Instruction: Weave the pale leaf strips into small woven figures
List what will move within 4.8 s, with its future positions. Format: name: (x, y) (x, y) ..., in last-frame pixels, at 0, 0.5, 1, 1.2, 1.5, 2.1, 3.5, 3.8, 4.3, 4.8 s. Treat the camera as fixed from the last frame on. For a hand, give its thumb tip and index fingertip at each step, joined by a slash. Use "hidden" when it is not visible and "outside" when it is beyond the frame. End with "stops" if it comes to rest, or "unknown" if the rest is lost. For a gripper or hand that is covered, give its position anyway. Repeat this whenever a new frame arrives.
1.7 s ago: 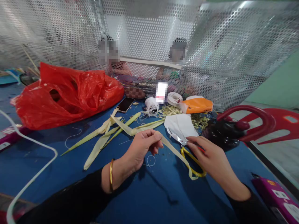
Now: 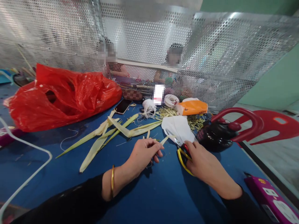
scissors with yellow and red handles: (183, 152) (181, 149) (182, 156) (182, 156) (183, 158) (188, 148) (188, 145) stops
pale leaf strip: (164, 141) (156, 132) (153, 131) (153, 132) (158, 134) (157, 136) (150, 145) stops
left hand: (163, 145)/(162, 151) (155, 135)/(157, 140) (153, 132)/(154, 136) (154, 132)/(155, 136) (157, 137)/(158, 143) (157, 137)/(159, 142) (152, 138)/(153, 145) (150, 137)/(147, 146) (152, 139)/(147, 148) (155, 139)/(152, 147)
right hand: (191, 159)/(184, 147) (185, 154)/(177, 139) (176, 163)/(173, 147) (175, 163)/(173, 147) (176, 164)/(172, 149) (178, 148)/(179, 142) (148, 147)/(156, 152) (154, 146)/(156, 155) (155, 147)/(155, 155) (154, 146)/(157, 157)

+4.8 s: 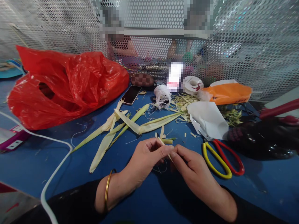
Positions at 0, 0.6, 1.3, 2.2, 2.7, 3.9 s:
pale leaf strip: (167, 151) (163, 150) (165, 145) (167, 141) stops
left hand: (173, 146)/(168, 154) (165, 136)/(159, 148) (171, 145)/(166, 156) (173, 149)/(171, 161) (177, 154)/(174, 160) (175, 152)/(171, 161)
right hand: (170, 152)/(174, 166) (170, 155)/(171, 169) (179, 152)/(174, 150) (175, 154)/(176, 158) (173, 152)/(178, 150) (177, 154)/(177, 160)

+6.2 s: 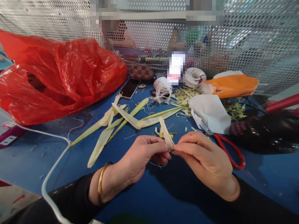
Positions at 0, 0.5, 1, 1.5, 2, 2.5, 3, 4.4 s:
left hand: (172, 146)/(170, 154) (171, 148)/(171, 155) (173, 148)/(174, 157) (173, 150)/(172, 160) (174, 148)/(173, 160) (173, 152)/(172, 156) (172, 149)/(172, 153) (171, 148)/(172, 156)
right hand: (179, 148)/(174, 150) (175, 149)/(174, 153) (178, 145)/(179, 151) (176, 146)/(176, 149) (177, 147)/(177, 151) (177, 146)/(178, 153) (176, 142)/(175, 140) (175, 146)/(176, 150)

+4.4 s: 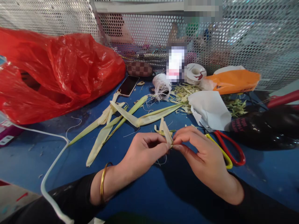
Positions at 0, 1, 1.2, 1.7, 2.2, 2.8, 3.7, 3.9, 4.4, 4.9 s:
right hand: (175, 144)/(175, 147) (176, 138)/(176, 143) (174, 143)/(174, 140) (175, 143)/(174, 146) (174, 143)/(174, 146) (177, 141)/(177, 137) (174, 143)/(176, 147) (173, 141)/(173, 137) (174, 144)/(174, 142) (175, 143)/(175, 147)

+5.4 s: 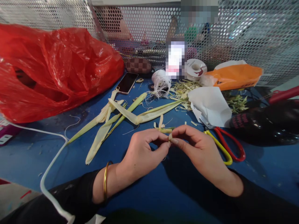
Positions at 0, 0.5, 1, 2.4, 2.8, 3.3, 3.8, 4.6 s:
right hand: (172, 139)/(172, 138) (172, 138)/(176, 136) (174, 139)/(174, 143) (172, 139)/(173, 142) (174, 140)/(173, 142) (176, 139)/(177, 145) (175, 133)/(174, 143) (174, 139)/(176, 145)

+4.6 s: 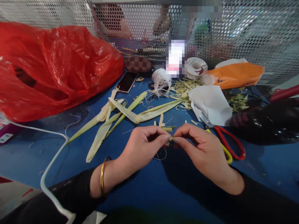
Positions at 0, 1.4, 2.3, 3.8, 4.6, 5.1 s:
pale leaf strip: (171, 139) (165, 123) (167, 124) (168, 134) (172, 139) (171, 138)
small woven leaf figure: (163, 127) (175, 125) (176, 129) (171, 137) (175, 146) (175, 145)
left hand: (171, 137)/(171, 144) (161, 129)/(169, 118) (169, 122)/(170, 127) (172, 131)/(173, 135) (179, 138)/(176, 147) (174, 134)/(171, 147)
right hand: (173, 137)/(175, 143) (177, 129)/(179, 135) (185, 123)/(184, 125) (176, 133)/(177, 137) (175, 134)/(179, 139) (176, 133)/(176, 140)

